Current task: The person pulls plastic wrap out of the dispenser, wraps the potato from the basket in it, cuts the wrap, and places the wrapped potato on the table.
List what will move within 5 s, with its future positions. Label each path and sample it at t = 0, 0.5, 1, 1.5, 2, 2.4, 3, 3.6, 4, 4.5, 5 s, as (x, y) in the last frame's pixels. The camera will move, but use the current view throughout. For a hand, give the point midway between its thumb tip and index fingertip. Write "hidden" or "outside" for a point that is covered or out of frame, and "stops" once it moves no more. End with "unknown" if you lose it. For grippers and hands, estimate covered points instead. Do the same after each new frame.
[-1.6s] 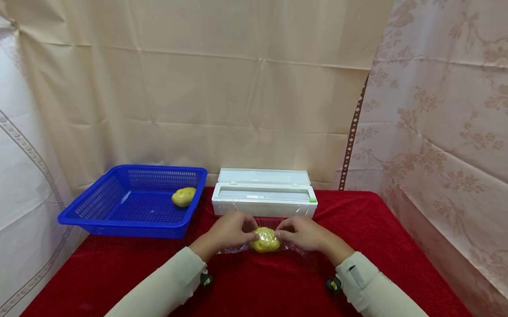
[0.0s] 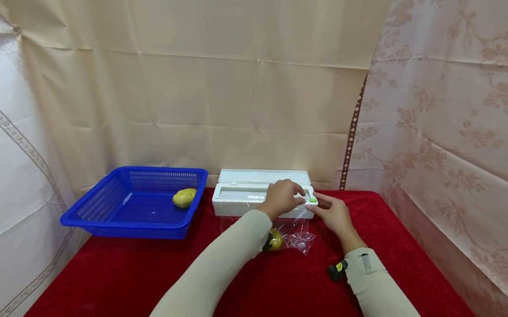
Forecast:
green slide cutter: (313, 199) (312, 199) (312, 199) (311, 199) (310, 199) (301, 200) (292, 200) (282, 199) (272, 199) (268, 199) (264, 198)
left hand: (306, 198) (314, 199) (311, 200) (310, 200) (307, 200) (300, 199) (292, 200) (281, 199) (271, 199) (268, 199) (263, 199)

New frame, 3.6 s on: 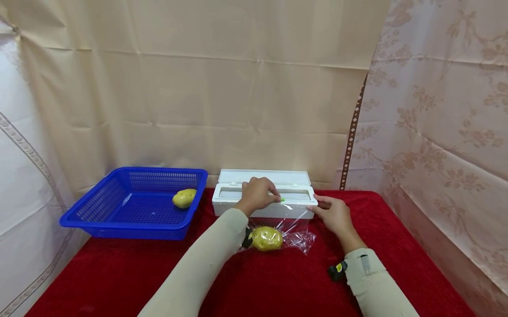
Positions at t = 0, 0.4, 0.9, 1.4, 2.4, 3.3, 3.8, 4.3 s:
green slide cutter: (282, 199) (272, 199) (268, 199) (264, 199) (238, 199) (223, 199) (218, 199) (218, 198)
left hand: (281, 199) (271, 199) (268, 199) (264, 199) (239, 198) (222, 200) stops

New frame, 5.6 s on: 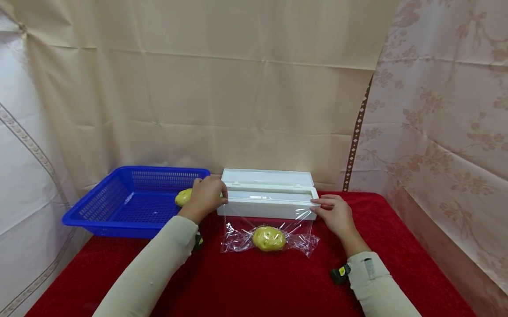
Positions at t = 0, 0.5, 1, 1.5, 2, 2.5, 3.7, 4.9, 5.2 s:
clear plastic wrap sheet: (269, 228) (269, 229) (270, 231) (269, 233) stops
left hand: (229, 202) (227, 202) (227, 205) (223, 209) (222, 219) (220, 232) (221, 249) (259, 259) (270, 255)
right hand: (313, 204) (314, 205) (317, 209) (319, 215) (321, 225) (321, 237) (319, 244) (307, 217) (283, 222)

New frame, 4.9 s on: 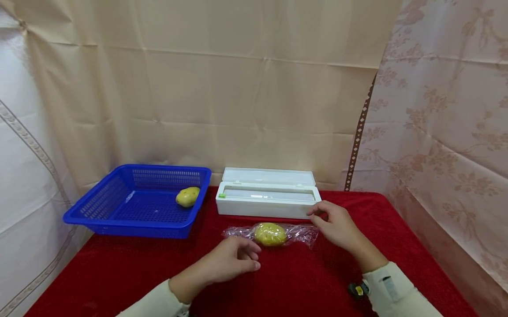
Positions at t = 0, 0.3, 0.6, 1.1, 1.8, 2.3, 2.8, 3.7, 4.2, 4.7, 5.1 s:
yellow potato: (270, 234) (270, 234) (270, 234) (271, 238) (271, 251) stops
clear plastic wrap sheet: (270, 234) (270, 234) (270, 235) (275, 241) (274, 260) (274, 262) (276, 263) (272, 256) (272, 254) (270, 247) (272, 247)
left hand: (260, 259) (272, 255) (273, 251) (269, 251) (264, 250) (262, 255) (269, 261) (268, 264) (268, 267) (267, 257) (266, 253)
right hand: (309, 217) (284, 222) (277, 225) (282, 235) (282, 253) (281, 256) (291, 256) (279, 275) (278, 267) (278, 260) (277, 253)

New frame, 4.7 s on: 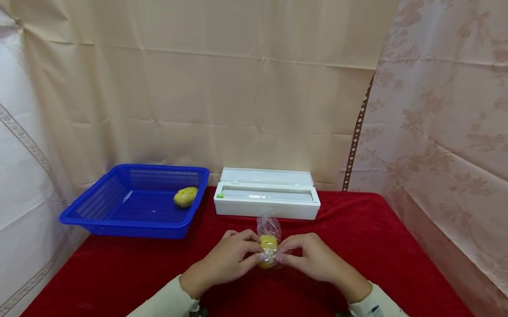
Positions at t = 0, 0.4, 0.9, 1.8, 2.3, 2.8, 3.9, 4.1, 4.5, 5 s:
left hand: (265, 257) (264, 252) (260, 246) (260, 245) (262, 241) (263, 242) (258, 250) (257, 249) (262, 255) (258, 245)
right hand: (276, 259) (275, 253) (276, 246) (274, 243) (270, 241) (271, 242) (272, 243) (275, 243) (280, 247) (280, 251)

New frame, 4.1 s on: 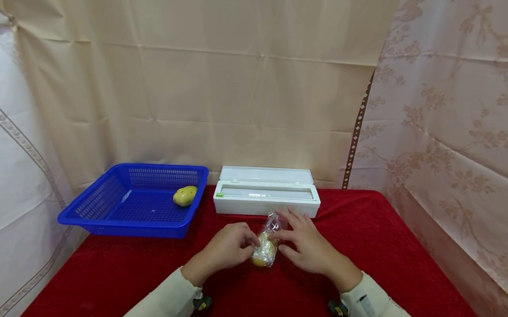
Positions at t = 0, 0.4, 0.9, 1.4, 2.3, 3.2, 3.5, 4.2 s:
clear plastic wrap sheet: (267, 244) (268, 250) (273, 254) (274, 256) (265, 259) (265, 247) stops
left hand: (258, 248) (262, 254) (258, 244) (253, 239) (256, 257) (263, 255) (263, 252) (263, 246)
right hand: (275, 242) (280, 246) (280, 250) (276, 250) (272, 258) (267, 260) (268, 257) (270, 247)

